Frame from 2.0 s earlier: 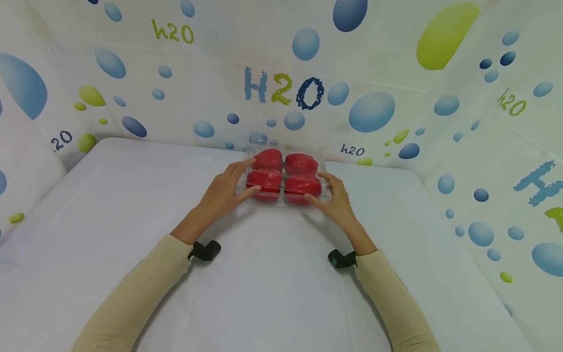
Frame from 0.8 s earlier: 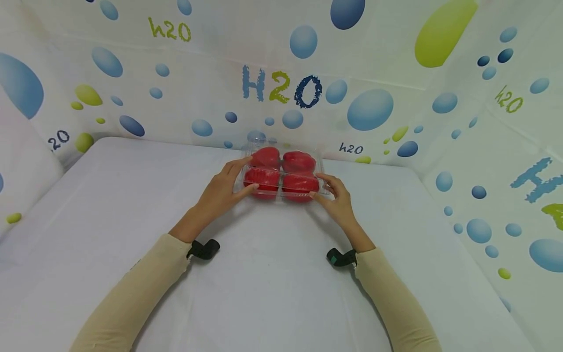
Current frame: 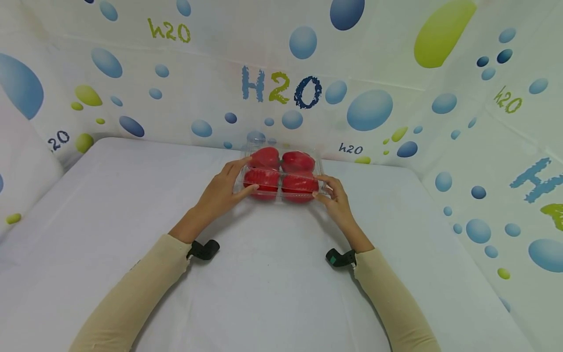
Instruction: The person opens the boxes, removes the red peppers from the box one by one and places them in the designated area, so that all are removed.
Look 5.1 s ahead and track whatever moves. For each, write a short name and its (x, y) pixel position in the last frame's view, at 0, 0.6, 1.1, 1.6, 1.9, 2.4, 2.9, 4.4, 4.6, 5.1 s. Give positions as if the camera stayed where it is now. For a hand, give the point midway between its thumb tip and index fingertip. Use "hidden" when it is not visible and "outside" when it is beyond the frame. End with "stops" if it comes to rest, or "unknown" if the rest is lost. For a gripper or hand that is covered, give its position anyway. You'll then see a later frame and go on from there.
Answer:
right hand: (308, 185) (313, 183) (314, 179) (316, 179) (318, 178) (316, 180) (315, 181) (314, 180) (313, 180) (309, 180)

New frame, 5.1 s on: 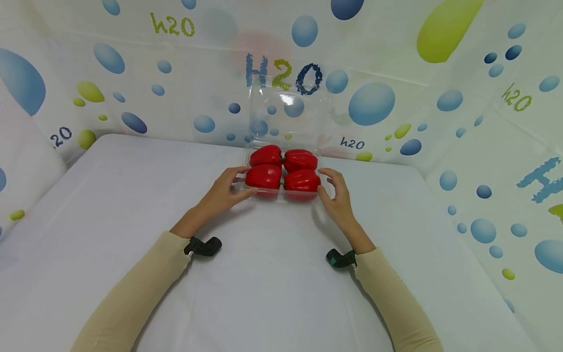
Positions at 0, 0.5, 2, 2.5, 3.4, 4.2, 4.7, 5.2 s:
right hand: (312, 178) (310, 178) (279, 180) (271, 181) (264, 178) (259, 176) stops

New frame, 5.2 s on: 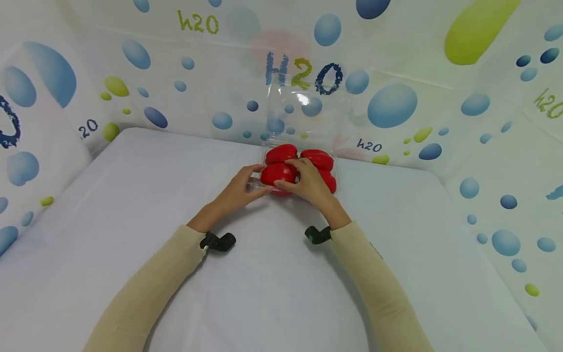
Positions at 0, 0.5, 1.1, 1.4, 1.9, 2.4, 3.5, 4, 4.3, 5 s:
right hand: (274, 173) (274, 173) (274, 173) (275, 173) (276, 171) (278, 170) (280, 169) (281, 168) (282, 166) (284, 164)

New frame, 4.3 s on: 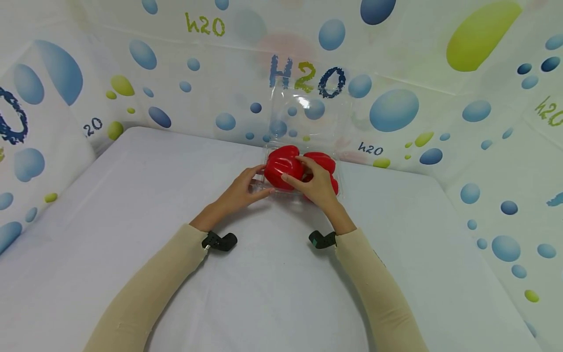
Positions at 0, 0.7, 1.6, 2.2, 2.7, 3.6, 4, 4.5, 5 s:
red bell pepper: (284, 173) (285, 171) (287, 174) (288, 178) (290, 181) (291, 186) (292, 189) (292, 193) (290, 197)
right hand: (284, 167) (287, 165) (290, 168) (291, 171) (293, 175) (295, 182) (294, 185) (296, 188) (292, 189)

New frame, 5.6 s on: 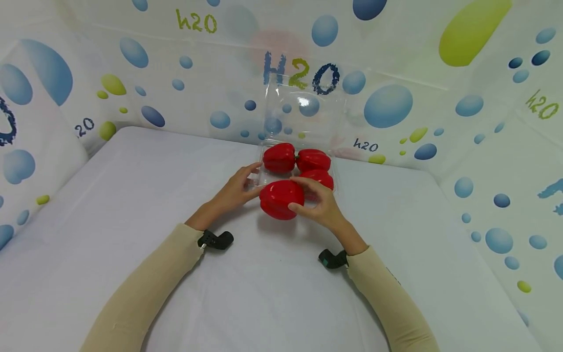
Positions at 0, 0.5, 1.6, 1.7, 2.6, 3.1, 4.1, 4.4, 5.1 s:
red bell pepper: (281, 199) (279, 205) (272, 210) (272, 209) (269, 211) (268, 211) (262, 213) stops
right hand: (284, 193) (281, 197) (272, 203) (272, 203) (267, 206) (267, 208) (269, 207) (271, 204) (278, 200)

